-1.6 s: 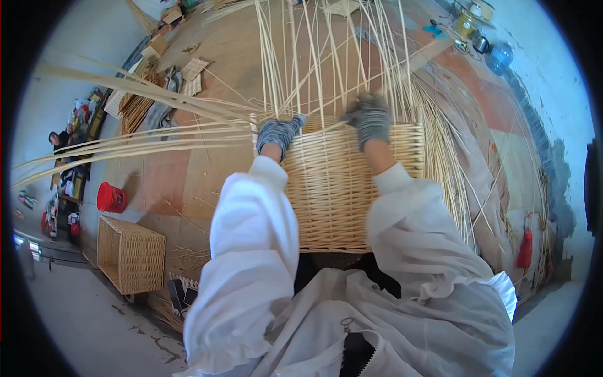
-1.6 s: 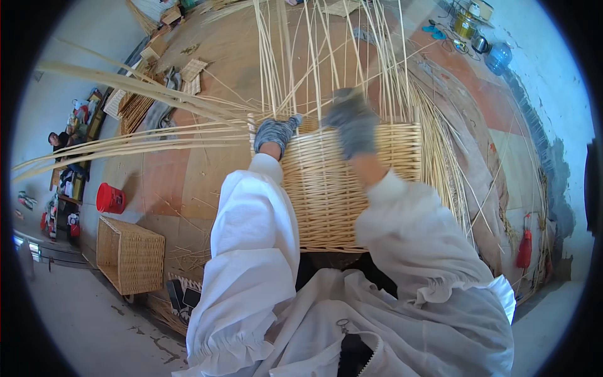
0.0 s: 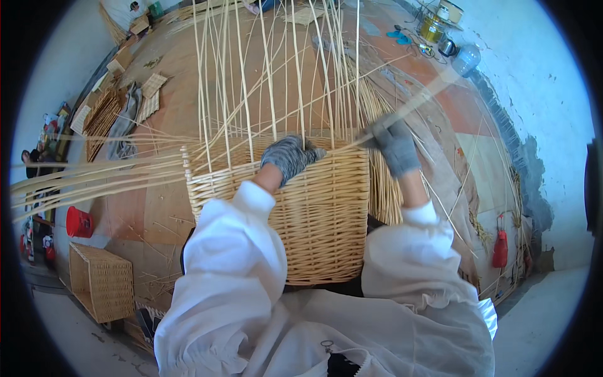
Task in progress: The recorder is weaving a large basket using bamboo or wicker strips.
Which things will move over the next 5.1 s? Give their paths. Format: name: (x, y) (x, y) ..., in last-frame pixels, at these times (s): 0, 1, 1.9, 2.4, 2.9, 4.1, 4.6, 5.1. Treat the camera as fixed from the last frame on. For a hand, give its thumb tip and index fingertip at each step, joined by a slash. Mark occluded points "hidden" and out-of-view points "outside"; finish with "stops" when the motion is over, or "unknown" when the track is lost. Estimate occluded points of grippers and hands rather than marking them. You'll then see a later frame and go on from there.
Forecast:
large unfinished wicker basket: (301, 209) (286, 223) (271, 219) (265, 217) (257, 220) (264, 207) (272, 209) (271, 213)
long wicker weaving strip: (413, 104) (426, 144) stops
long wicker weaving strip: hidden hidden (315, 145) (325, 135) (250, 191) (194, 85) (228, 81) (187, 87)
left hand: (323, 153)/(308, 150) (209, 182)/(196, 174) (214, 174)/(203, 166) (214, 174)/(209, 167) (215, 173)/(213, 165) (209, 164)/(206, 156) (211, 164)/(206, 164) (210, 160)/(206, 167)
right hand: (371, 124)/(375, 120) (387, 193)/(384, 192) (249, 155)/(252, 148) (261, 147)/(266, 140) (219, 185)/(215, 180) (214, 137)/(213, 126) (222, 112)/(229, 87) (208, 107)/(209, 93)

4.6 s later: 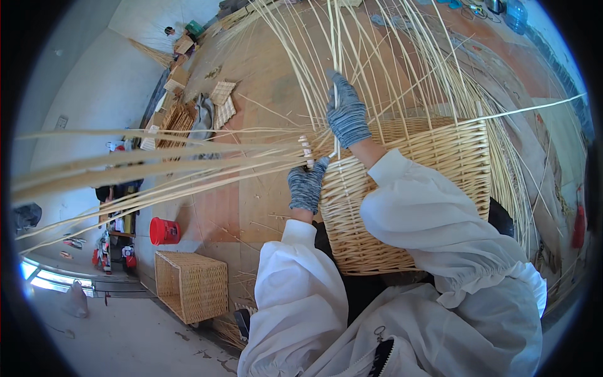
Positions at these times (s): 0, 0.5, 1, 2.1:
large unfinished wicker basket: (396, 198) (397, 203) (396, 203) (406, 210)
long wicker weaving strip: (336, 71) (293, 81) (448, 107) (517, 116)
left hand: (327, 160)/(319, 160) (326, 155)/(320, 163) (328, 150)/(321, 157) (335, 156)/(335, 139)
right hand: (329, 105)/(331, 78) (314, 101)/(313, 86) (385, 124)/(380, 115) (395, 158)/(395, 146)

